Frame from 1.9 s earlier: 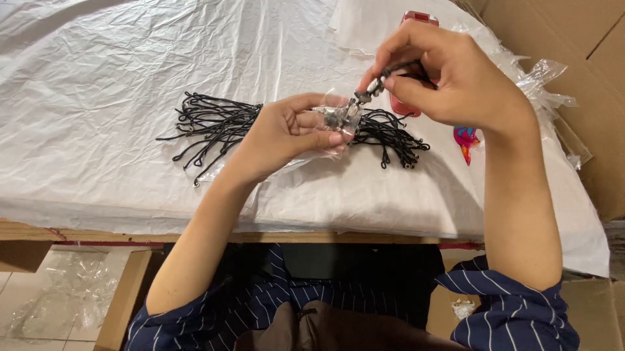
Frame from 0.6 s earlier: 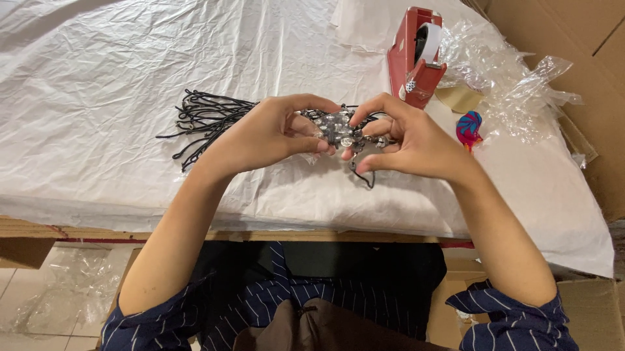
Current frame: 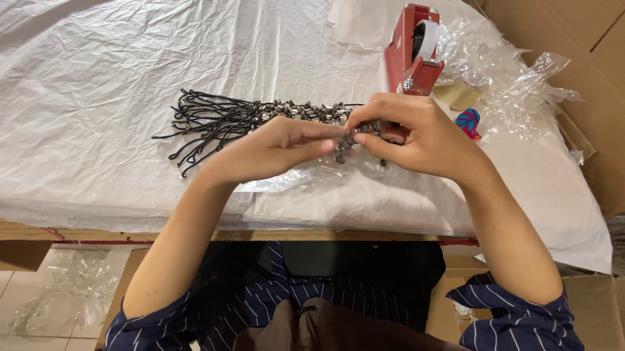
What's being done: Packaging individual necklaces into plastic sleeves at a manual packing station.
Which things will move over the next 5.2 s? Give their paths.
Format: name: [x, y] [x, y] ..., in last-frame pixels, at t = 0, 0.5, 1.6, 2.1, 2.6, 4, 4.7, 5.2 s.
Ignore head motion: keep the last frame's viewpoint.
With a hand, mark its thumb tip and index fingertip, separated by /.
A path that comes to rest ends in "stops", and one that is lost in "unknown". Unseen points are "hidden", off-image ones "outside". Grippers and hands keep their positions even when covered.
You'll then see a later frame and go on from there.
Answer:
black cord necklace with silver beads: [359, 133] [358, 112] [365, 57] [347, 81] [362, 82] [350, 79] [342, 87] [338, 90]
clear plastic sleeve: [288, 177] [309, 155] [323, 171] [299, 177] [286, 174] [303, 183] [296, 184] [294, 185]
left hand: [338, 145]/[356, 137] [347, 117]/[353, 77] [349, 87]/[354, 90] [337, 98]/[343, 95] [339, 101]/[344, 102] [338, 101]/[344, 94] [336, 96]/[343, 90] [337, 95]/[344, 93]
right hand: [356, 136]/[344, 125] [349, 134]/[347, 111] [352, 70]/[353, 65] [351, 79]/[341, 81] [359, 103]/[347, 86] [347, 86]/[343, 82] [349, 88]/[341, 81] [341, 90]/[342, 84]

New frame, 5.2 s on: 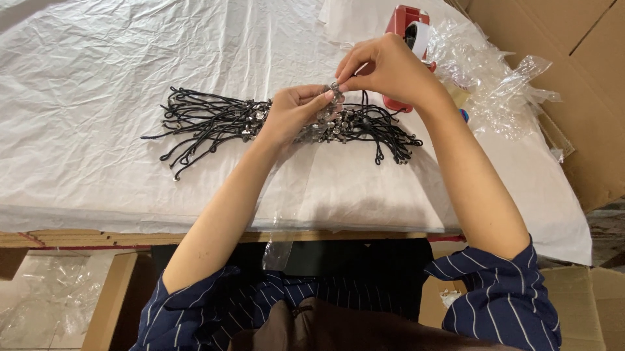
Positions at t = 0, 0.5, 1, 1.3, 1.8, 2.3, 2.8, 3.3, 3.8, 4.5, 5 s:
black cord necklace with silver beads: [335, 90] [338, 81] [334, 88] [328, 85] [332, 85] [331, 90] [334, 86] [321, 71] [336, 38] [358, 62] [371, 73]
clear plastic sleeve: [291, 185] [293, 182] [297, 183] [296, 179] [302, 180] [303, 178] [303, 181] [321, 161] [332, 127] [328, 146] [339, 144]
left hand: [334, 94]/[341, 92] [331, 90]/[337, 85] [334, 90]/[340, 86] [328, 82]/[333, 81] [332, 87]/[338, 79] [334, 87]/[339, 80] [338, 91]/[343, 85] [321, 54]/[323, 45] outside [372, 53]/[376, 44] [388, 44]/[394, 37]
right hand: [338, 89]/[339, 84] [348, 79]/[341, 65] [335, 84]/[335, 78] [339, 101]/[332, 68] [348, 55]/[343, 51] [344, 68]/[340, 69] [339, 64]/[340, 61] [325, 77]/[320, 91] [334, 67]/[334, 52] outside outside

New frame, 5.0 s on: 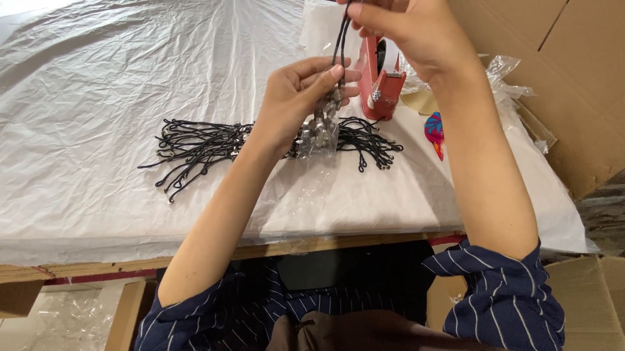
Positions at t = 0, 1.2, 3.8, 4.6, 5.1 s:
black cord necklace with silver beads: [334, 96] [319, 109] [357, 124] [270, 104] [265, 71]
clear plastic sleeve: [312, 161] [306, 163] [377, 98] [302, 108] [282, 111]
left hand: [341, 71]/[350, 62] [331, 68]/[339, 60] [326, 170]/[334, 140] [233, 99]/[222, 79] [239, 36]/[240, 23]
right hand: [350, 11]/[357, 3] [333, 28]/[338, 27] unknown

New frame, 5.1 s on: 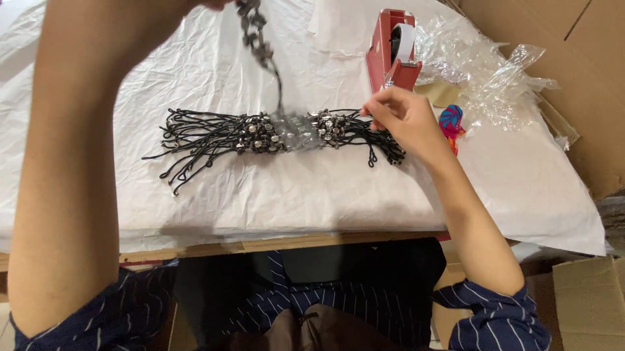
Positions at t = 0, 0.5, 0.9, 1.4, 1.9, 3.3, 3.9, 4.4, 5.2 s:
black cord necklace with silver beads: [266, 59] [329, 104] [331, 110] [329, 119] [315, 124] [299, 70] [304, 51] [303, 118] [301, 123]
clear plastic sleeve: [283, 102] [334, 129] [337, 129] [333, 135] [322, 143] [317, 65] [317, 41] [310, 133] [303, 132]
left hand: [238, 19]/[238, 5] [331, 52]/[324, 17] [333, 56]/[322, 17] [324, 77]/[320, 72] [300, 86]/[298, 82] [258, 79]/[247, 75] [274, 71]/[278, 70] [285, 86]/[265, 69] [296, 168]/[302, 142]
right hand: [368, 100]/[365, 100] [332, 69]/[329, 76] [333, 68]/[337, 65] [334, 73]/[329, 73] [315, 103]/[315, 97] [374, 49]/[373, 37] [389, 61]/[388, 54] [354, 189]/[334, 181] [322, 171]/[318, 166]

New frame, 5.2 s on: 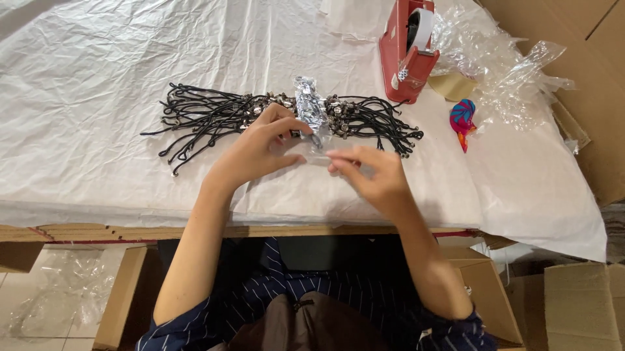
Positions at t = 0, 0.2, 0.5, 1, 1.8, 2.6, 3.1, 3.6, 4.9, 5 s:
clear plastic sleeve: [311, 122] [310, 110] [306, 108] [304, 103] [305, 103] [303, 117] [302, 120] [301, 120] [306, 123] [306, 123]
left hand: [302, 159]/[310, 132] [306, 145]/[302, 129] [305, 141]/[297, 125] [301, 137]/[299, 127] [302, 138]/[297, 136] [293, 136]/[286, 111] [292, 135]/[285, 111] [293, 138]/[287, 112] [297, 133]/[287, 113] [297, 133]/[289, 112]
right hand: [330, 164]/[325, 159] [320, 132]/[320, 127] [318, 126]/[333, 106] [304, 149]/[307, 123] [307, 138]/[310, 133] [301, 159]/[303, 154] [301, 162]/[308, 164] [302, 164]/[313, 163] [320, 132]/[324, 126] [320, 132]/[323, 126]

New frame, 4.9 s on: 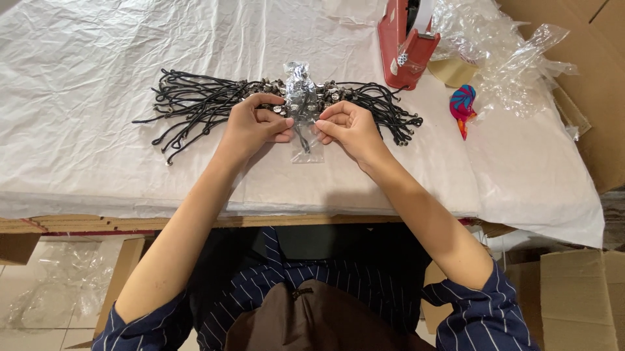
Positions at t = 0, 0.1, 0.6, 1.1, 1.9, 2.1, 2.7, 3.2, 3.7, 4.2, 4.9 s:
left hand: [294, 124]/[283, 103] [293, 124]/[286, 102] [295, 124]/[299, 115] stops
right hand: [317, 123]/[321, 116] [317, 123]/[320, 116] [339, 98]/[342, 96] [433, 10]/[431, 40] [419, 27]/[423, 33] [422, 21]/[426, 29] [424, 26]/[456, 20] [426, 26]/[427, 32] [422, 39]/[420, 45] [451, 21]/[416, 42] [429, 28]/[423, 37]

